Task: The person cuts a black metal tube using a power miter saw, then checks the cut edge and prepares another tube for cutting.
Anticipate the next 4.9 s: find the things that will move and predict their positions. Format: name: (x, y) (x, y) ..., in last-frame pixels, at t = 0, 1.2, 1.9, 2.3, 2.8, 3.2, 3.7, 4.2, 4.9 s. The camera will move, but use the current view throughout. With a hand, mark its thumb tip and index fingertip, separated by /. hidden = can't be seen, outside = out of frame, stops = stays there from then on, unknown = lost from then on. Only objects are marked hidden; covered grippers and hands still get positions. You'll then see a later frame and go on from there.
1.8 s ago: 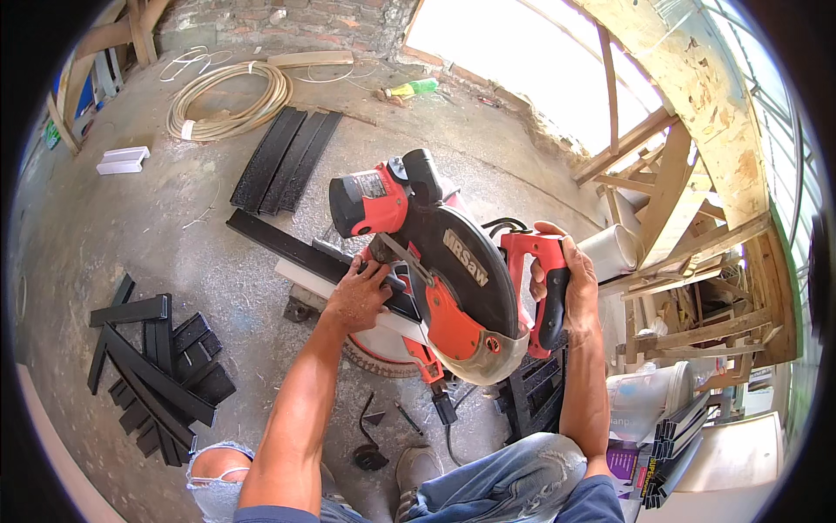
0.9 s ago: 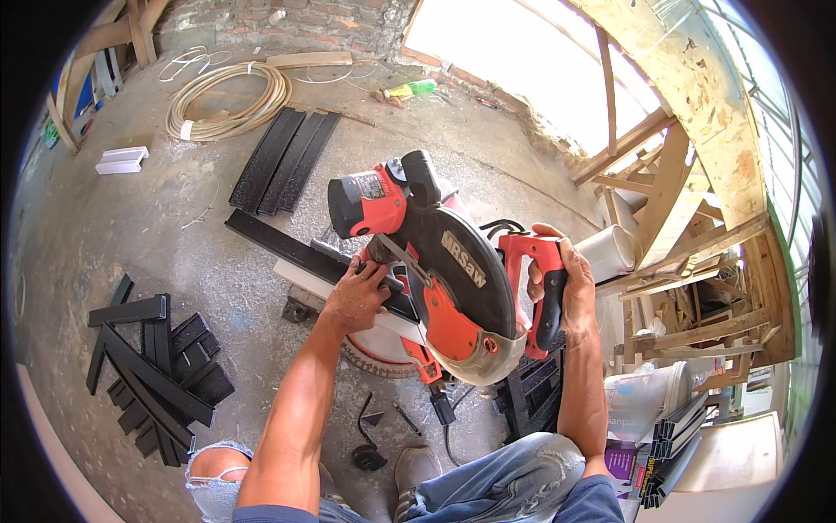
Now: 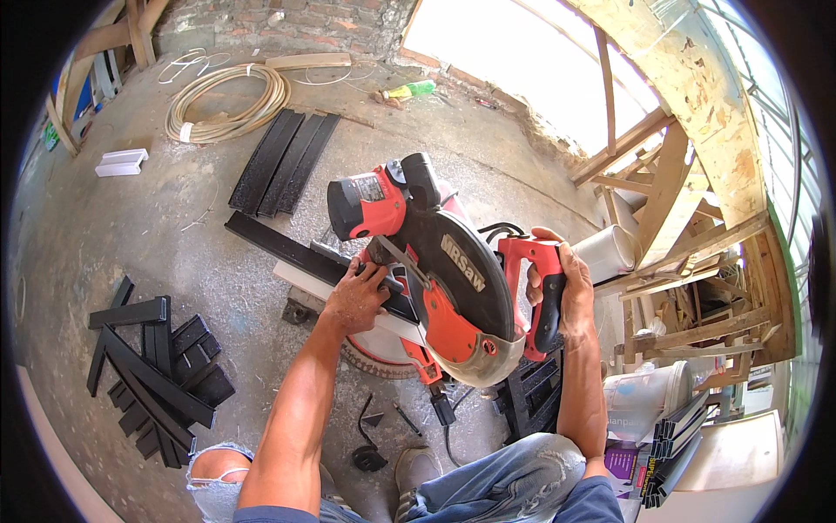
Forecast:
red and black miter saw: (447, 277) (447, 285) (445, 289) (444, 292) (446, 293) (450, 255) (459, 216) stops
left hand: (381, 315)/(381, 296) (379, 317)/(382, 295) (379, 317)/(382, 295) (378, 316)/(381, 295) (379, 316)/(381, 295) (377, 313)/(379, 294) (365, 310)/(370, 291) (343, 318)/(350, 303) (327, 311)/(343, 295)
right hand: (569, 241)/(534, 234) (567, 261)/(537, 249) (566, 277)/(536, 261) (563, 286)/(534, 268) (563, 288)/(534, 269) (558, 193)/(525, 201) (502, 122)/(490, 146) (544, 229)/(537, 231) (418, 333)/(424, 332)

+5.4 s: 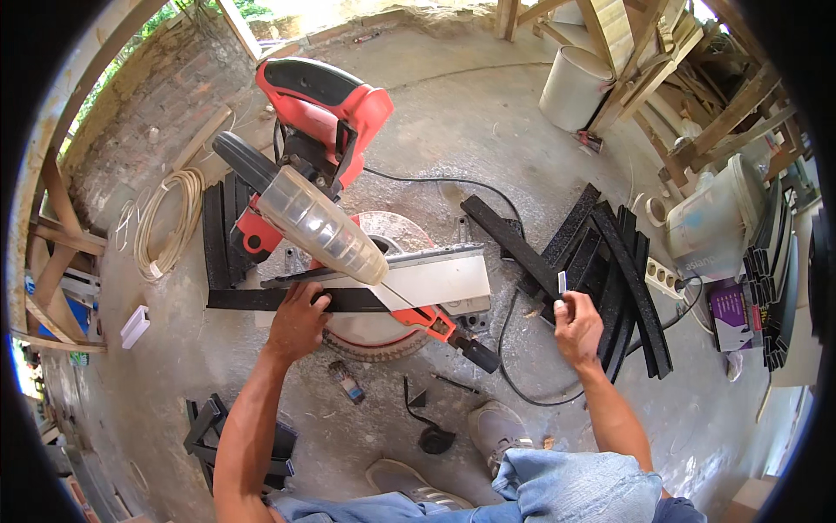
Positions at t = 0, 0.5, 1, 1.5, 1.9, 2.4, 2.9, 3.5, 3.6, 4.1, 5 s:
black metal tube: (297, 299) (295, 299) (294, 301) (294, 297) (273, 299) (333, 352) (555, 312) (562, 253) (548, 259) (540, 260) (530, 265)
left hand: (326, 319)/(327, 302) (317, 319)/(318, 290) (312, 317)/(316, 285) (297, 321)/(301, 283) (273, 314)/(271, 281) (231, 298)/(226, 274) (207, 301)/(202, 283) (238, 375)/(225, 340) (263, 403)/(241, 359) (283, 416)/(280, 370) (279, 415)/(276, 374)
right hand: (554, 304)/(560, 299) (408, 324)/(411, 298) (482, 308)/(485, 299) (377, 338)/(366, 313) (321, 313)/(318, 293) (410, 374)/(405, 339) (601, 373)/(611, 342) (587, 327)/(600, 303) (574, 322)/(588, 298) (561, 318)/(575, 293) (628, 314)/(645, 296)

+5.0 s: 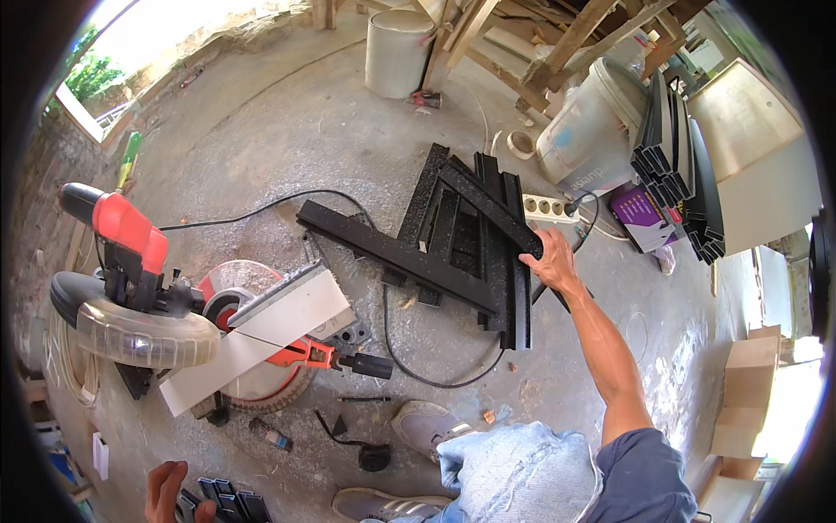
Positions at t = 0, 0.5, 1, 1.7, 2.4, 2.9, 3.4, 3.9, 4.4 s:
black metal tube: (516, 226) (510, 225) (582, 214) (134, 481) outside outside (141, 513) (131, 487) (164, 406)
left hand: (207, 501)/(185, 467) (208, 507)/(178, 473) (226, 512)/(192, 471) outside/(99, 454) outside/(123, 493) outside/(127, 475) (185, 483)/(130, 480) (208, 488)/(136, 456) (151, 465)/(122, 468)
right hand: (523, 258)/(536, 233) (538, 256)/(550, 230) (549, 316)/(574, 283) (267, 491)/(221, 444) (130, 448)/(125, 417) (129, 422)/(130, 403) (73, 418)/(139, 454) (157, 461)/(185, 456) (281, 423)/(251, 388)

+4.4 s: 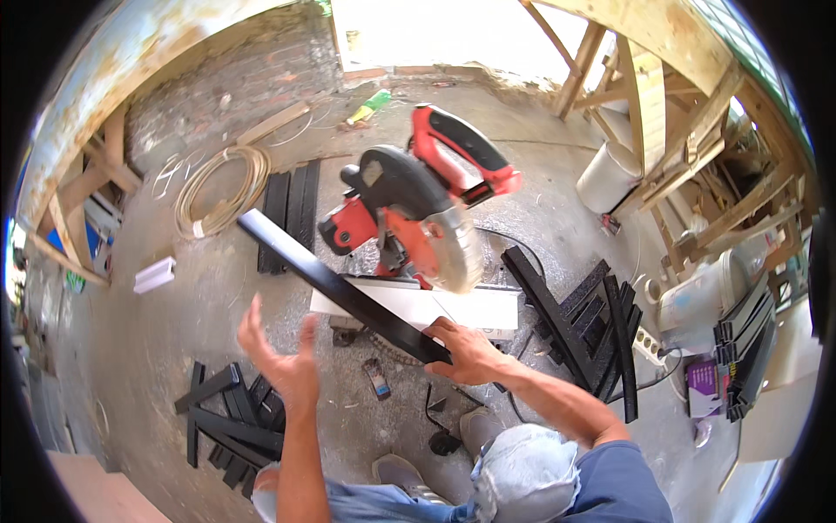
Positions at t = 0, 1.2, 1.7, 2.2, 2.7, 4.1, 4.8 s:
red and black miter saw: (415, 207) (415, 207) (415, 207) (415, 207) (415, 207) (452, 262) (455, 256)
black metal tube: (342, 293) (352, 296) stops
left hand: (317, 319)/(259, 298) (311, 292)/(311, 306) (319, 291)/(314, 305) (333, 293)/(311, 293) (403, 312)/(403, 300) (419, 307)/(419, 293) (415, 313)/(417, 297)
right hand: (430, 368)/(426, 332) (438, 320)/(445, 312) (442, 317)/(448, 312) (441, 316)/(446, 311) (491, 296)/(491, 294) (533, 231)/(545, 183) (534, 231)/(550, 182)

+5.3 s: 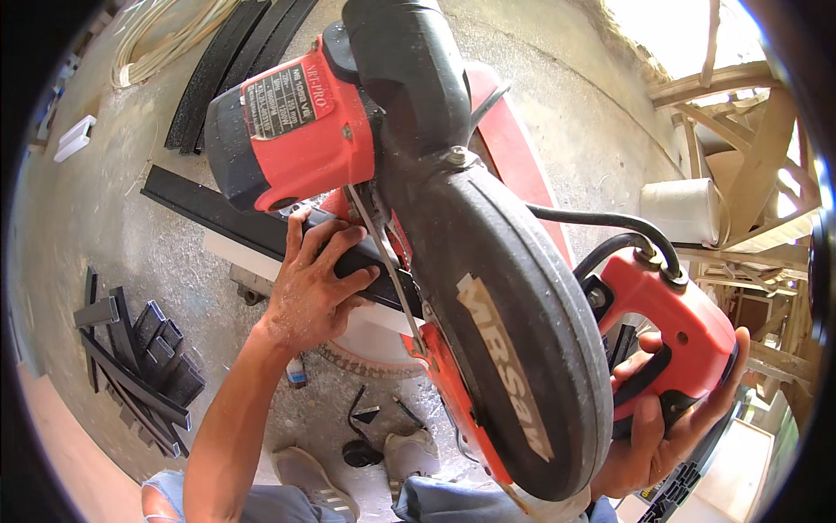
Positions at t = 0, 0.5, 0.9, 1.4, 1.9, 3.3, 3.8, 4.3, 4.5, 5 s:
red and black miter saw: (490, 294) (479, 287) (506, 336) (458, 380) (488, 336) (479, 293) (480, 288) (477, 288) (479, 291) hidden
black metal tube: (277, 238) (274, 231) (179, 197) (185, 203) (192, 208) (279, 214) stops
left hand: (355, 304)/(369, 277) (355, 295)/(370, 271) (311, 283)/(322, 257) (269, 291)/(278, 264) (328, 258)/(343, 232) (373, 282)/(382, 255) stops
right hand: (663, 386)/(732, 334) (655, 382)/(718, 319) (626, 373)/(679, 299) (712, 311)/(685, 173) (726, 191)/(656, 152) (767, 253)/(691, 175) (759, 248)/(691, 192) (750, 255)/(689, 197) (748, 261)/(689, 203) unknown

